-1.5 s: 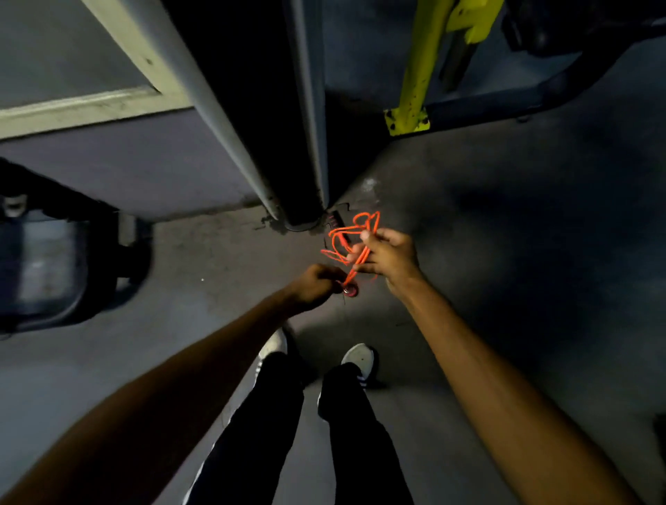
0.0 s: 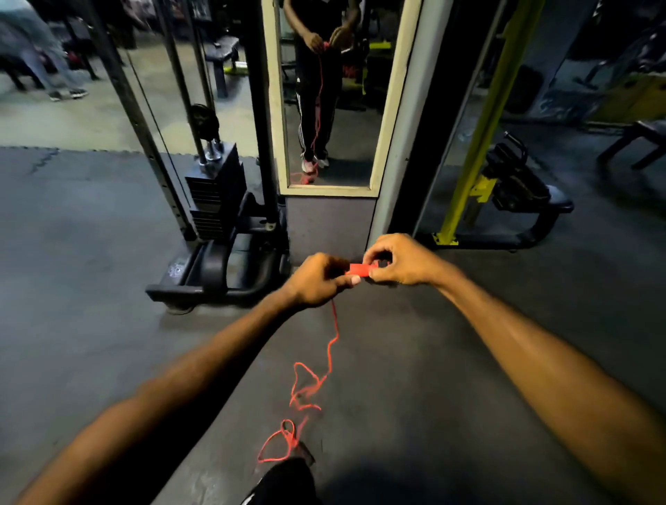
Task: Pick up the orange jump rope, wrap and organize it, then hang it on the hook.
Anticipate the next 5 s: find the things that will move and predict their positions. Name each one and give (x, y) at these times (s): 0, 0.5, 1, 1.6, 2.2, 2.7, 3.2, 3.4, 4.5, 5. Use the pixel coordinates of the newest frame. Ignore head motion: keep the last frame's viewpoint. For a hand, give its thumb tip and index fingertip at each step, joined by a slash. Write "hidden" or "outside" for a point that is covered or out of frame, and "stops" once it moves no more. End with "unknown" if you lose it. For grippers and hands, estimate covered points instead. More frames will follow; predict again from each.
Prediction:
orange jump rope: (335, 335) (260, 371) (258, 405) (292, 411) (252, 379) (253, 383) (245, 360) (228, 347) (237, 351) (237, 361)
left hand: (359, 279)/(352, 277) (237, 285)/(244, 295) (224, 318)/(241, 339) (242, 323)/(259, 363) (210, 329)/(217, 290) (223, 327)/(237, 365) (210, 314)/(258, 381) (140, 284)/(224, 309) (197, 305)/(246, 366) (196, 316)/(263, 383)
right hand: (372, 275)/(366, 269) (248, 326)/(245, 337) (230, 325)/(240, 314) (261, 330)/(257, 334) (253, 387)/(255, 402) (242, 320)/(258, 330) (233, 340)/(246, 330) (256, 361)/(266, 374) (250, 326)/(260, 338) (249, 321)/(254, 315)

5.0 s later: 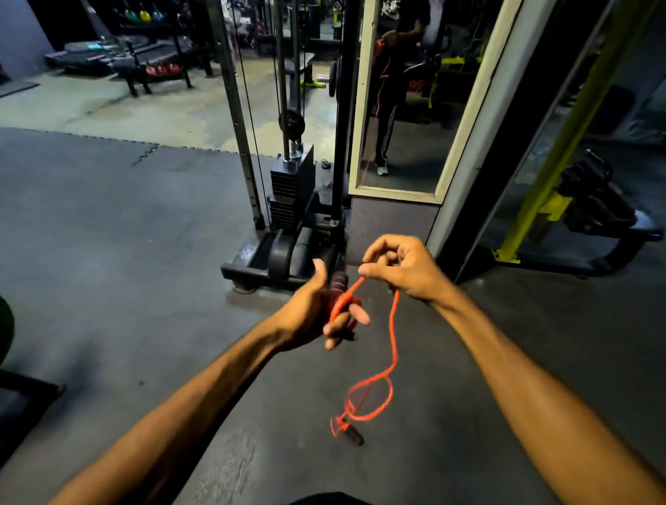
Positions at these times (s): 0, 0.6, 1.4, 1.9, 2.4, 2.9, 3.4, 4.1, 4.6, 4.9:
orange jump rope: (343, 304) (338, 305) (328, 297) (333, 300) (339, 306) (332, 283) (329, 276) (350, 283) (328, 276) (345, 317)
left hand: (324, 259)/(367, 322) (316, 255)/(369, 320) (300, 248)/(360, 276) (299, 242)/(370, 288) (334, 265)/(339, 306) (310, 234)/(341, 248) (337, 233)/(366, 264) (363, 275)/(358, 298) (289, 225)/(357, 254) (335, 255)/(371, 328)
right hand: (362, 270)/(367, 265) (352, 282)/(358, 291) (338, 340)/(339, 347) (358, 307)/(361, 320) (345, 351)/(356, 349) (350, 317)/(346, 342) (393, 291)/(383, 312) (346, 327)/(366, 332) (346, 340)/(346, 352) (356, 274)/(371, 274)

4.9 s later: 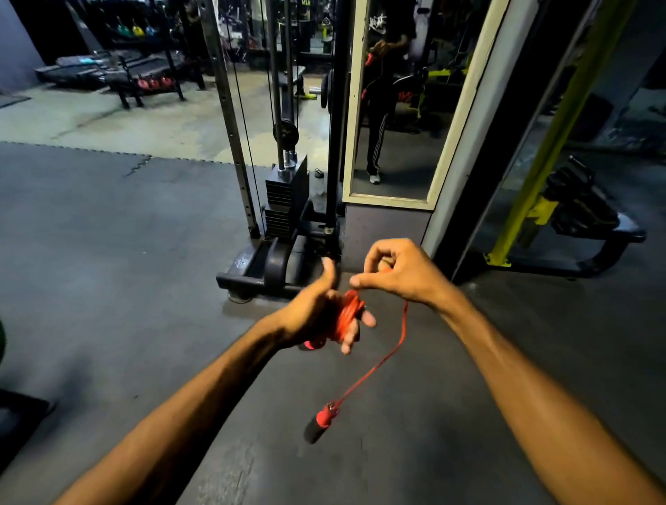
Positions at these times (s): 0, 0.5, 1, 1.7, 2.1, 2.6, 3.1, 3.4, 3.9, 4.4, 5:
orange jump rope: (346, 318) (340, 305) (335, 296) (346, 287) (370, 268) (412, 246) (372, 177) (358, 122) outside outside outside
left hand: (335, 258)/(371, 327) (342, 269)/(345, 313) (296, 238)/(364, 276) (350, 240)/(349, 269) (384, 226)/(364, 249) (418, 202)/(417, 232) (376, 149)/(381, 160) (358, 96)/(361, 114) outside outside outside
right hand: (355, 276)/(369, 275) (348, 317)/(351, 321) (352, 301)/(353, 318) (357, 268)/(345, 281) (383, 249)/(378, 263) (419, 225)/(407, 239) (380, 162)/(371, 171) (369, 104)/(361, 117) outside outside outside

